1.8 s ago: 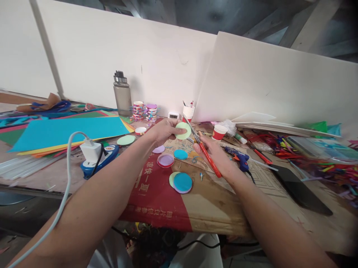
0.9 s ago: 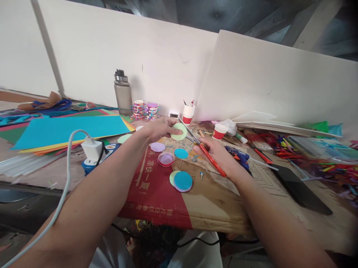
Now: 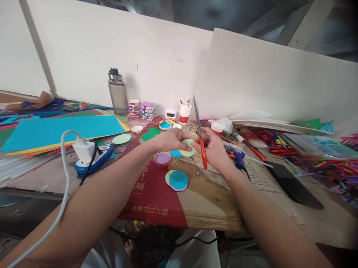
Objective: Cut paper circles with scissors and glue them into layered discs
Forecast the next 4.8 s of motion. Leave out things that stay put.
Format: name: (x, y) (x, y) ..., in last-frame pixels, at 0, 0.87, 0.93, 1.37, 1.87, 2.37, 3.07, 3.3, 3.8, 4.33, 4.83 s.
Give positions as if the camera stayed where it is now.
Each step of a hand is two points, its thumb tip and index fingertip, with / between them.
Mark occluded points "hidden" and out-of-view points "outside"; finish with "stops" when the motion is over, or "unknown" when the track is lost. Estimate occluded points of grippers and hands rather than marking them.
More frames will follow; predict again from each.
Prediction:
red-handled scissors: (201, 140) (201, 142) (201, 142) (201, 143) (202, 142) (201, 142) (201, 145) (200, 146) (198, 147) (206, 137) (214, 132)
light green paper circle: (188, 147) (186, 124) (185, 125) (185, 125) (185, 125) (184, 124) (181, 125) (178, 126) (176, 127) (186, 140) (195, 138)
left hand: (192, 151)/(190, 149) (192, 123)/(189, 125) (193, 123)/(189, 125) (190, 123)/(187, 124) (191, 123)/(188, 124) (192, 123)/(187, 125) (188, 124)/(184, 127) (185, 126)/(183, 126) (182, 130)/(179, 130) (189, 142)/(186, 141) (201, 141)/(196, 140)
right hand: (189, 144)/(196, 133) (191, 140)/(193, 140) (191, 139)/(193, 143) (191, 139)/(195, 144) (191, 140)/(194, 144) (191, 141)/(195, 144) (190, 142)/(198, 148) (189, 145)/(195, 148) (188, 146)/(195, 150) (194, 138)/(198, 130) (198, 135)/(207, 128)

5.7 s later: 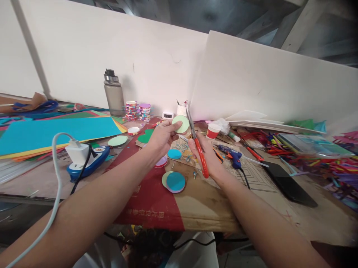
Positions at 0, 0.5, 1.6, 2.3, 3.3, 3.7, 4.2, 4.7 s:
light green paper circle: (181, 124) (180, 125) (178, 124) (178, 125) (173, 126) (173, 125) (179, 144) (176, 174)
left hand: (186, 122)/(181, 124) (185, 122)/(179, 124) (184, 121)/(178, 123) (185, 122)/(180, 125) (180, 125)/(173, 127) (179, 125)/(175, 126) (182, 146)/(181, 143) (180, 169)/(181, 169)

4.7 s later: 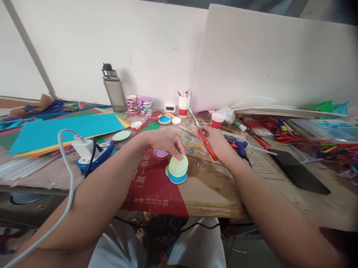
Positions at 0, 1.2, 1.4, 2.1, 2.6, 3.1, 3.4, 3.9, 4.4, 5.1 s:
light green paper circle: hidden (163, 117) (160, 118) (171, 120) (183, 126) (183, 124) (184, 123) (187, 123) (187, 123) (185, 125)
blue and green paper disc: (177, 146) (177, 146) (177, 147) (190, 124) (192, 121) (189, 117) (190, 119) hidden hidden hidden
left hand: (182, 160)/(184, 160) (163, 116)/(161, 114) (160, 118)/(159, 115) (171, 118)/(172, 118) (189, 125)/(185, 126) (188, 124)/(185, 126) (189, 124)/(184, 124) (191, 124)/(187, 128) (191, 123)/(188, 128) (187, 123)/(184, 127)

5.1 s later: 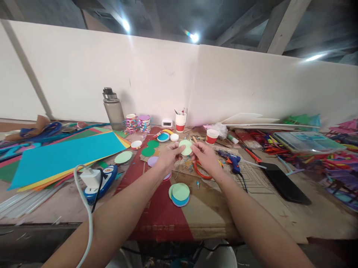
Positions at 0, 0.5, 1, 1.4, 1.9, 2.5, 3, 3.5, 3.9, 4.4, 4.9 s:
red-handled scissors: (200, 169) (196, 161) (203, 148) (198, 143) (198, 146) (189, 156) stops
light green paper circle: (186, 147) (181, 143) (179, 142) (184, 147) (184, 150) (171, 140) stops
left hand: (189, 147)/(185, 148) (183, 142)/(179, 144) (180, 140)/(175, 143) (186, 144)/(182, 147) (190, 147)/(186, 147) (177, 136)/(173, 136) (176, 136)/(174, 136) (176, 136)/(174, 136) (177, 136)/(174, 137) stops
right hand: (191, 146)/(192, 152) (200, 163)/(201, 158) (197, 147)/(200, 141) (186, 143)/(194, 137) (188, 147)/(193, 139) (182, 157)/(182, 154) (180, 158)/(181, 155) (181, 158)/(182, 154) (181, 158)/(185, 158) stops

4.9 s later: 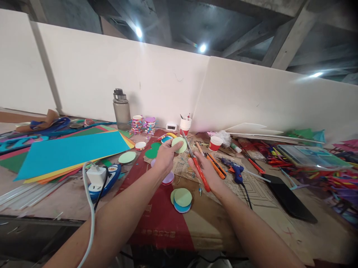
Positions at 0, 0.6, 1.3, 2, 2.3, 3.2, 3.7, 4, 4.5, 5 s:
left hand: (186, 142)/(182, 141) (186, 143)/(181, 143) (187, 144)/(184, 144) (186, 146)/(183, 144) (185, 147)/(181, 145) (186, 147)/(183, 144) (186, 148)/(182, 146) (185, 148)/(182, 146) (184, 149)/(180, 147) (185, 154)/(181, 152)

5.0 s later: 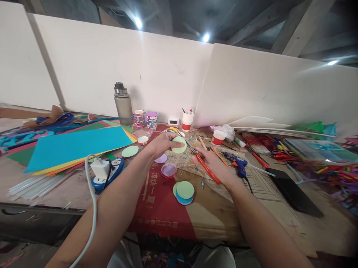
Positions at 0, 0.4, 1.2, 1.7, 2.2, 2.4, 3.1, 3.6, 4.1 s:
red-handled scissors: (200, 159) (200, 158) (202, 159) (205, 151) (202, 154) (210, 148) (198, 155) (201, 155) (201, 155)
light green paper circle: (180, 144) (180, 146) (179, 146) (181, 141) (192, 157) (195, 151) (176, 134) (184, 140) (183, 139)
left hand: (187, 148)/(183, 146) (188, 148)/(182, 147) (186, 150)/(183, 148) (189, 145)/(185, 145) (197, 160)/(194, 158) (200, 153)/(197, 153) (182, 131)/(179, 130) (190, 138)/(187, 138) (189, 137)/(186, 137)
right hand: (190, 158)/(194, 159) (191, 159)/(193, 159) (192, 159)/(192, 157) (194, 153)/(196, 146) (196, 156)/(196, 144) (197, 150)/(202, 142) (188, 156)/(191, 157) (190, 155)/(194, 156) (189, 155)/(192, 154)

